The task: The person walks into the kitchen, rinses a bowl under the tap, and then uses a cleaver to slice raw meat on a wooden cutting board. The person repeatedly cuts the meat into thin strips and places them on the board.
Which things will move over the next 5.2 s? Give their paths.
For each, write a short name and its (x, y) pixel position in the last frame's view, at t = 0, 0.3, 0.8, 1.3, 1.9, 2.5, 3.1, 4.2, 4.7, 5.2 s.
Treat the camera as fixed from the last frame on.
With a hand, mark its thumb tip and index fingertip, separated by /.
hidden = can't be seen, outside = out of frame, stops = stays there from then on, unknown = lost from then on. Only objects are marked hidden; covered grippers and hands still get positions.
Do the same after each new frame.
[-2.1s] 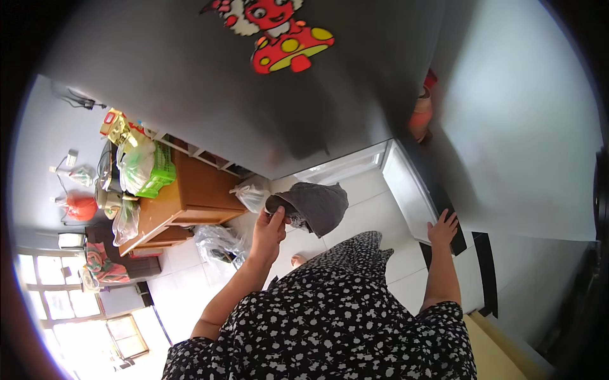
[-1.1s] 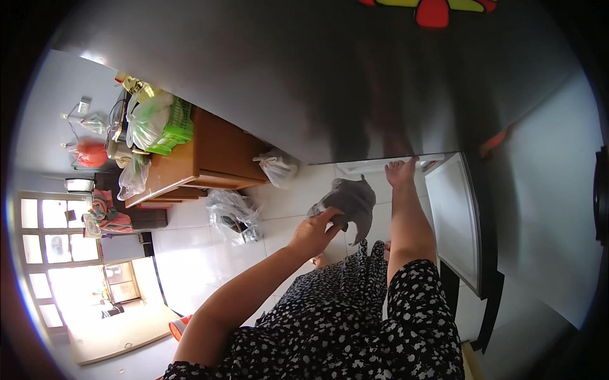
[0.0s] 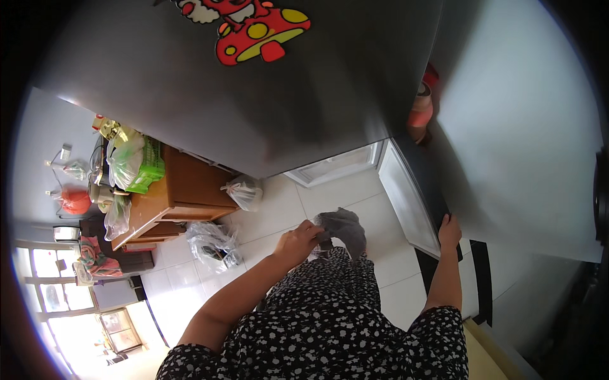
grey cloth: (341, 229) (345, 236) (284, 246) (261, 249) (269, 231) (257, 240) (211, 327) (147, 321) (142, 339) (125, 327)
dark grey lower fridge door: (417, 199) (403, 206) (368, 202) (324, 178) (320, 173) (320, 173) (320, 173) hidden hidden hidden
left hand: (317, 240)/(321, 230) (322, 243)/(326, 234) (276, 259)/(279, 250) (246, 263)/(247, 254) (246, 235)/(244, 225) (218, 254)/(217, 241) (218, 325)/(219, 318) (162, 343)/(160, 341) (154, 359)/(154, 358) (138, 344)/(136, 343)
right hand: (446, 214)/(451, 215) (425, 221)/(431, 221) (370, 212)/(371, 217) (336, 164)/(320, 168) (289, 241)/(279, 217) (281, 216)/(281, 208) (204, 332)/(200, 312) (140, 309)/(139, 307) (125, 322)/(123, 317) (117, 312)/(113, 310)

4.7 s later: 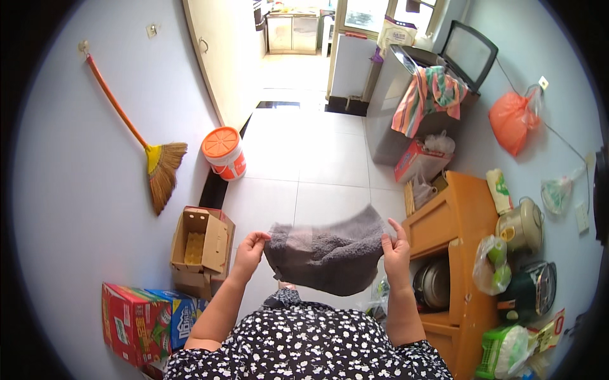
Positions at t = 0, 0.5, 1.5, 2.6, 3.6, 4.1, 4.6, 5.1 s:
grey cloth: (326, 255) (343, 136) (295, 50) (294, 22) (320, 16) (323, 19) (307, 11) (303, 8)
left hand: (264, 237)/(265, 229) (297, 150)/(300, 143) (281, 59)/(278, 62) (292, 34)/(292, 35) (316, 20)/(318, 22) (320, 19)/(321, 20) (304, 13)/(305, 15) (298, 12)/(299, 12)
right hand: (381, 235)/(387, 220) (384, 154)/(386, 139) (314, 56)/(315, 57) (295, 30)/(294, 29) (337, 47)/(335, 51) (324, 26)/(332, 28) (312, 14)/(313, 15) (309, 14)/(308, 14)

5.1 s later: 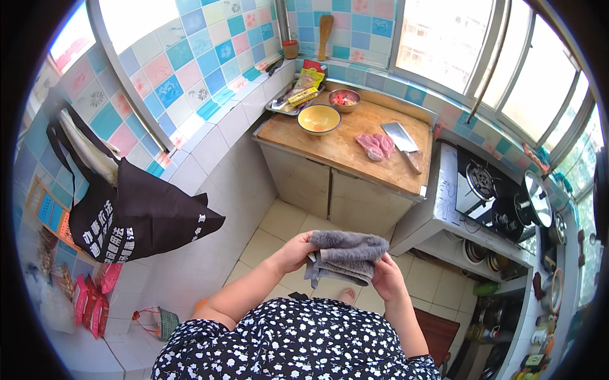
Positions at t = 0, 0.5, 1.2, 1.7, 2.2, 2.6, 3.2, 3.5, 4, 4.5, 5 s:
grey cloth: (345, 255) (269, 150) (291, 90) stops
yellow bowl with blue rim: (319, 119) (319, 119) (319, 120) (372, 137) (451, 320) outside outside hidden hidden hidden hidden
left hand: (322, 244)/(331, 238) (256, 173)/(259, 170) (307, 137)/(309, 141) (346, 158)/(353, 159) (431, 299)/(432, 307) outside outside outside unknown
right hand: (373, 261)/(370, 247) (381, 205)/(375, 201) (371, 165)/(369, 162) (397, 211)/(397, 205) (405, 368)/(412, 363) outside outside unknown

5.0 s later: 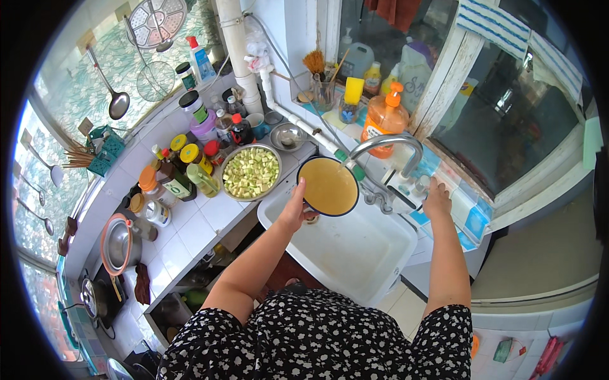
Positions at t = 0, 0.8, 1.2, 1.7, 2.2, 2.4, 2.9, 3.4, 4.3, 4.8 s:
yellow bowl with blue rim: (327, 186) (313, 170) (321, 198) (300, 166) (294, 165) (296, 187) (335, 232) outside outside hidden
left hand: (302, 177)/(315, 181) (318, 186)/(291, 161) (298, 184)/(299, 191) (309, 192)/(280, 160) (300, 191)/(278, 159) (289, 185)/(281, 179) (322, 217)/(326, 223) outside outside unknown
right hand: (424, 204)/(433, 179) (418, 185)/(430, 173) (418, 184)/(428, 185) (420, 188)/(419, 198) (423, 189)/(423, 198) (419, 201)/(422, 201) (379, 288)/(387, 284) outside outside outside

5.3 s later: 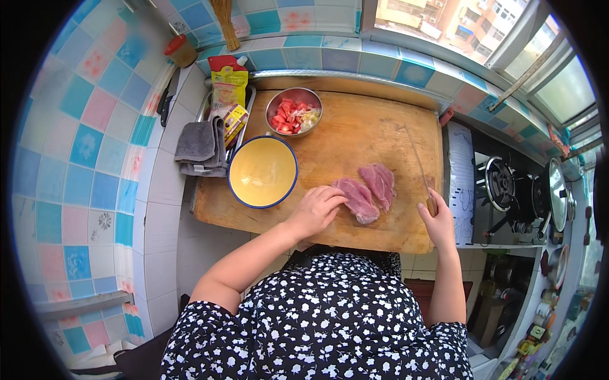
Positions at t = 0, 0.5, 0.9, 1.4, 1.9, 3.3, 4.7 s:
cleaver with wooden handle: (419, 166) (368, 191) (362, 197) (344, 185) (357, 193) (363, 194) (355, 177)
left hand: (337, 210)/(344, 198) (348, 215)/(362, 205) (351, 217)/(363, 204) (355, 219)/(365, 206) (354, 219)/(362, 208) (358, 223)/(365, 214) (359, 226)/(367, 216)
right hand: (422, 206)/(430, 188) (390, 239)/(396, 228) (388, 235)/(393, 225) (374, 223)/(378, 215) (383, 231)/(385, 221) (381, 227)/(384, 215) (377, 216)/(380, 210)

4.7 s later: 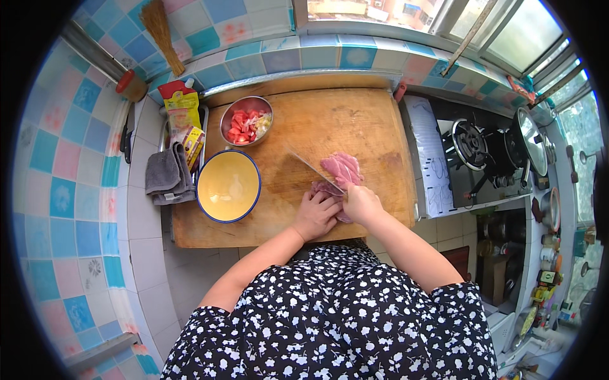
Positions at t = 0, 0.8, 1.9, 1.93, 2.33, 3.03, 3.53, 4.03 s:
cleaver with wooden handle: (319, 172) (343, 167) (333, 171) (334, 174) (341, 184) (373, 180) stops
slab of raw meat: (331, 199) (341, 202) (320, 185) (318, 184) (299, 194) (300, 142) (305, 132) (305, 132)
left hand: (335, 219)/(341, 207) (331, 208)/(339, 195) (309, 187)/(315, 180) (305, 187)/(312, 179) (293, 204)/(301, 180) (295, 153)/(294, 131) (353, 197)/(355, 183) (323, 177)/(326, 167)
right hand: (351, 204)/(352, 198) (362, 204)/(360, 197) (355, 208)/(357, 197) (355, 209)/(357, 198) (363, 224)/(368, 212) (384, 220)/(386, 215) (387, 216)/(388, 214) (385, 214)/(388, 211)

